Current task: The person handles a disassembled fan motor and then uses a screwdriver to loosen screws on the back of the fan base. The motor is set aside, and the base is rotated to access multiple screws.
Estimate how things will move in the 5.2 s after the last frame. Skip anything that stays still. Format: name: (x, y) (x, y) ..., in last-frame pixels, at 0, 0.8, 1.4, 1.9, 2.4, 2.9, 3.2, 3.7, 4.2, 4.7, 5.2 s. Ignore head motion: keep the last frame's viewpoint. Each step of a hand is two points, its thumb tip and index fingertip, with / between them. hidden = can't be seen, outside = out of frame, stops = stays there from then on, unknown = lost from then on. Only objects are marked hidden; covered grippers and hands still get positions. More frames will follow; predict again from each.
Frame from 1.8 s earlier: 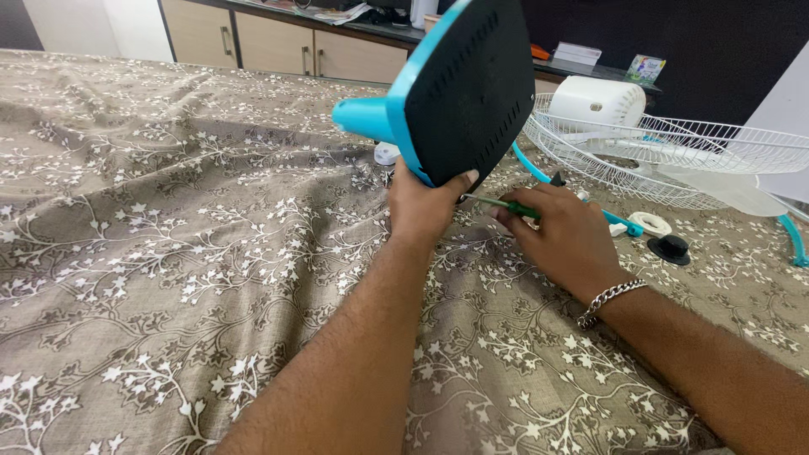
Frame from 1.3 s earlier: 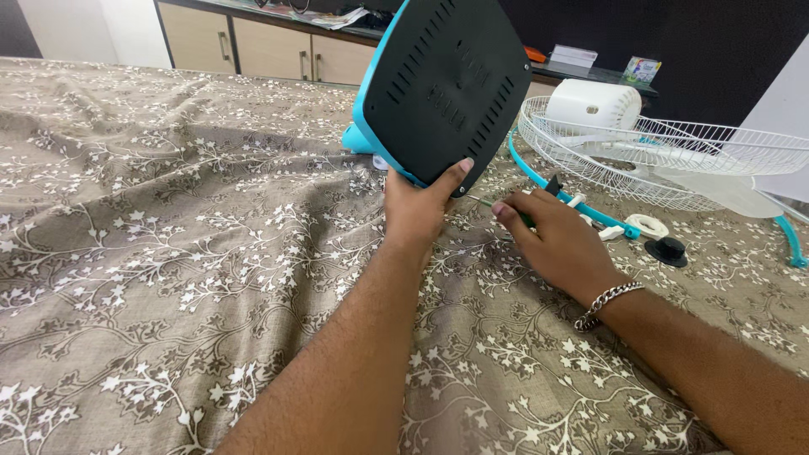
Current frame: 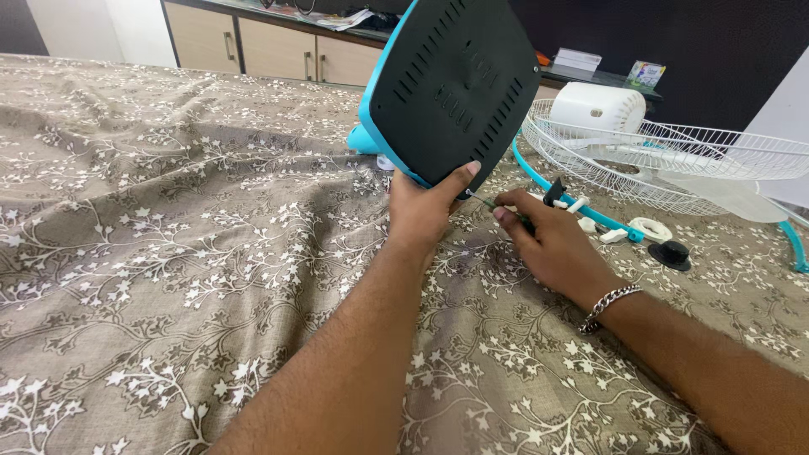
turquoise and black fan base: (449, 91) (426, 115) (432, 114) (429, 116) (406, 106) (421, 106) (424, 103) (433, 97) (433, 97) (431, 103) (439, 102)
green-handled screwdriver: (508, 211) (560, 173) (559, 183) (521, 187) (507, 206) (505, 215) (503, 223) (498, 223) (500, 222) stops
left hand: (473, 168)/(438, 148) (388, 131)/(366, 137) (443, 157)/(400, 150) (457, 182)/(421, 160) (456, 181)/(424, 162) (461, 185)/(430, 164) (461, 191)/(429, 164) (464, 193)/(431, 164) (467, 189)/(434, 158) (464, 171)/(438, 153) (467, 171)/(439, 155)
right hand: (498, 213)/(497, 203) (550, 181)/(532, 184) (550, 176)/(546, 177) (522, 197)/(514, 195) (516, 206)/(492, 212) (513, 211)/(502, 227) (510, 208)/(495, 235) (502, 214)/(490, 232) (500, 212)/(493, 237) (501, 216)/(500, 218) (507, 219)/(505, 229)

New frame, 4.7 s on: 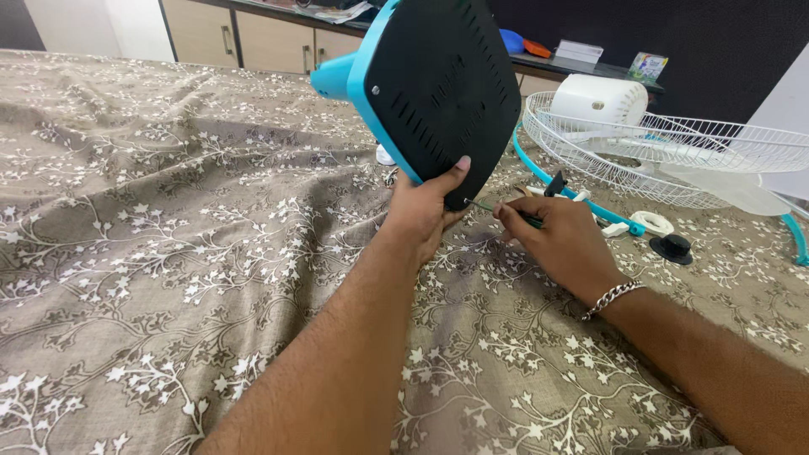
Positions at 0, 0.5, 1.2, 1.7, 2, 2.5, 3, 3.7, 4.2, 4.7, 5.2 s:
turquoise and black fan base: (432, 96) (440, 96) (421, 90) (413, 89) (411, 90) (408, 90) (414, 90) (412, 89) (421, 89) (422, 89) (411, 89)
left hand: (465, 166)/(440, 147) (469, 165)/(440, 149) (457, 161)/(421, 145) (454, 161)/(416, 141) (451, 161)/(416, 144) (450, 161)/(414, 146) (452, 162)/(416, 147) (454, 160)/(416, 143) (456, 164)/(426, 147) (457, 164)/(424, 145) (450, 160)/(411, 140)
right hand: (502, 211)/(502, 213) (509, 213)/(507, 224) (497, 203)/(509, 209) (496, 205)/(501, 209) (503, 205)/(512, 217) (508, 200)/(511, 223) (513, 191)/(510, 223) (496, 214)/(513, 208) (497, 219)/(512, 211) (496, 218)/(511, 212) (497, 212)/(511, 215)

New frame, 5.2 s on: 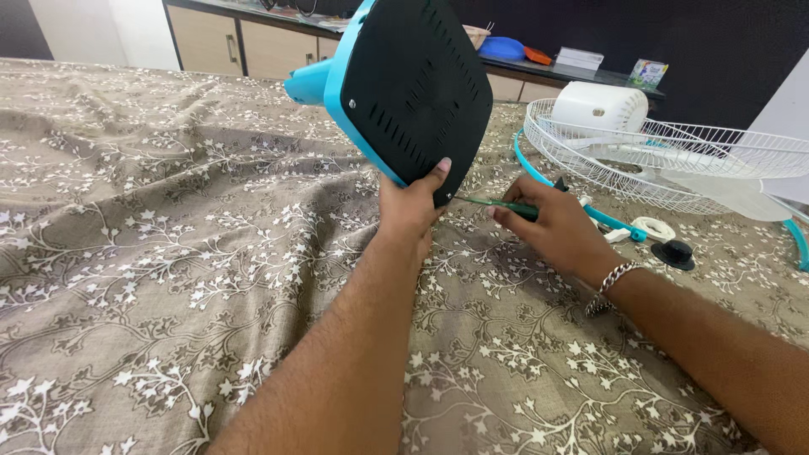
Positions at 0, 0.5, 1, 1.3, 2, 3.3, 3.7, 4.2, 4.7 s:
turquoise and black fan base: (408, 94) (408, 81) (404, 91) (407, 98) (415, 93) (436, 92) (453, 97) stops
green-handled screwdriver: (498, 205) (498, 177) (496, 190) (497, 200) (496, 204) (523, 192) (518, 196) stops
left hand: (448, 164)/(409, 144) (447, 149)/(408, 131) (444, 155)/(398, 140) (443, 161)/(401, 148) (446, 164)/(410, 153) (495, 182)/(471, 171) (502, 198)/(481, 177) stops
right hand: (496, 214)/(509, 217) (497, 190)/(498, 184) (502, 180)/(504, 203) (500, 196)/(503, 201) (496, 201)/(499, 210) (506, 190)/(503, 207) (502, 198)/(500, 217) (499, 205)/(501, 215) (502, 205)/(500, 221)

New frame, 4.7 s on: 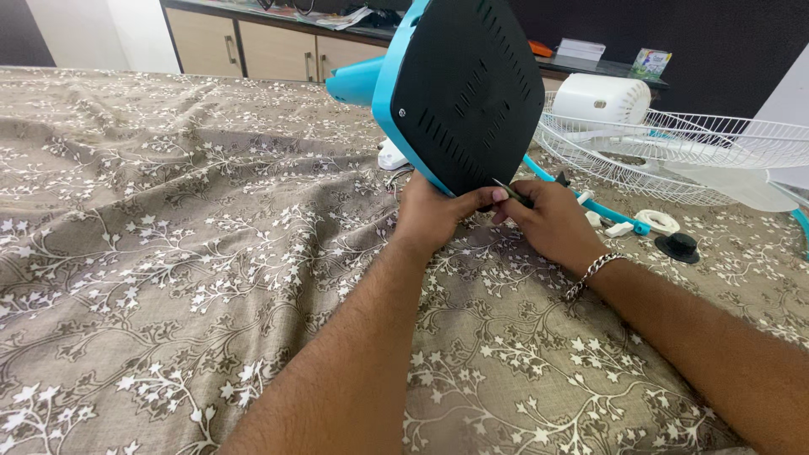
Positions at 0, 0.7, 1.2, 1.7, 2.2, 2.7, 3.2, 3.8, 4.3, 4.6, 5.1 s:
turquoise and black fan base: (456, 92) (458, 93) (449, 95) (397, 100) (409, 109) (407, 103) (485, 96) (488, 119) (457, 108) (436, 104) (439, 106)
green-handled screwdriver: (516, 195) (513, 194) (516, 199) (535, 206) (534, 212) (536, 169) (574, 149) (574, 140) (526, 156) (515, 167) (499, 182)
left hand: (503, 192)/(478, 170) (501, 195)/(467, 167) (500, 191)/(458, 160) (469, 164)/(403, 144) (449, 154)/(407, 156) (405, 123)/(381, 121) (450, 141)/(402, 126) (447, 148)/(399, 124) (430, 140)/(379, 124) (428, 142)/(374, 127) (442, 168)/(371, 125)
right hand: (502, 201)/(500, 217) (496, 202)/(493, 217) (496, 212)/(501, 192) (517, 219)/(516, 212) (519, 230)/(517, 223) (520, 178)/(520, 191) (542, 148)/(537, 156) (548, 138)/(571, 115) (515, 169)/(530, 160) (501, 172)/(515, 165) (498, 189)/(501, 180)

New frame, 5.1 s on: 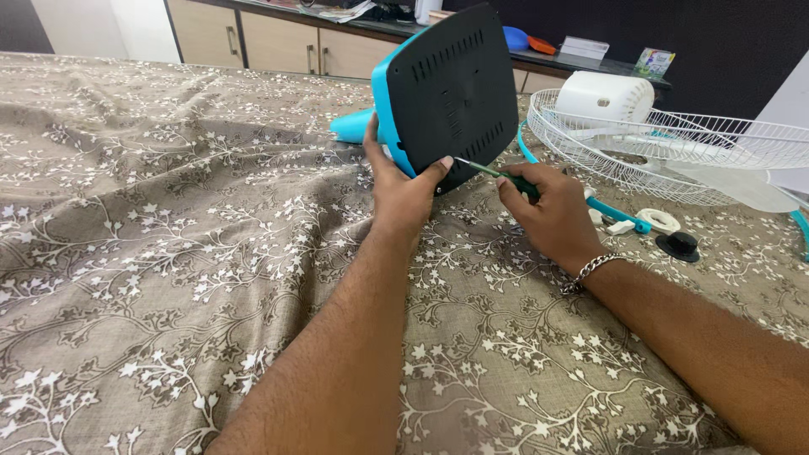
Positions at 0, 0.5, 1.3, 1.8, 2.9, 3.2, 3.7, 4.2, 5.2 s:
turquoise and black fan base: (445, 101) (457, 123) (455, 130) (449, 92) (440, 91) (444, 96) (447, 93) (440, 92) (452, 85)
green-handled screwdriver: (503, 178) (500, 184) (495, 190) (496, 185) (496, 190) (496, 194) (495, 202) stops
left hand: (446, 163)/(376, 119) (435, 138)/(391, 122) (450, 162)/(387, 126) (453, 143)/(388, 116) (444, 154)/(387, 133) (444, 152)/(385, 139) (447, 152)/(384, 139) (446, 154)/(374, 147) (451, 158)/(379, 142)
right hand: (502, 185)/(505, 177) (499, 190)/(502, 185) (494, 195)/(495, 194) (488, 190)/(492, 179) (493, 192)/(493, 188) (493, 192)/(490, 190) (489, 201)/(485, 198) (492, 203)/(488, 205) (488, 208)/(491, 193)

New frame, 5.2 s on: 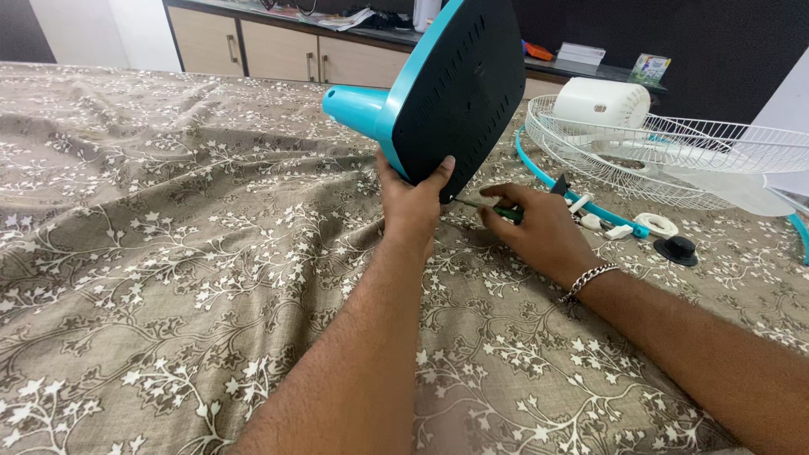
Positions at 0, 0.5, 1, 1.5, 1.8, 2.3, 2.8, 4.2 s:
right hand: (486, 215)/(489, 199) (480, 220)/(475, 206) (479, 218)/(488, 217) (492, 205)/(498, 220) (479, 214)/(494, 212) (481, 215)/(500, 213) (482, 214)/(493, 215) (492, 198)/(495, 217)

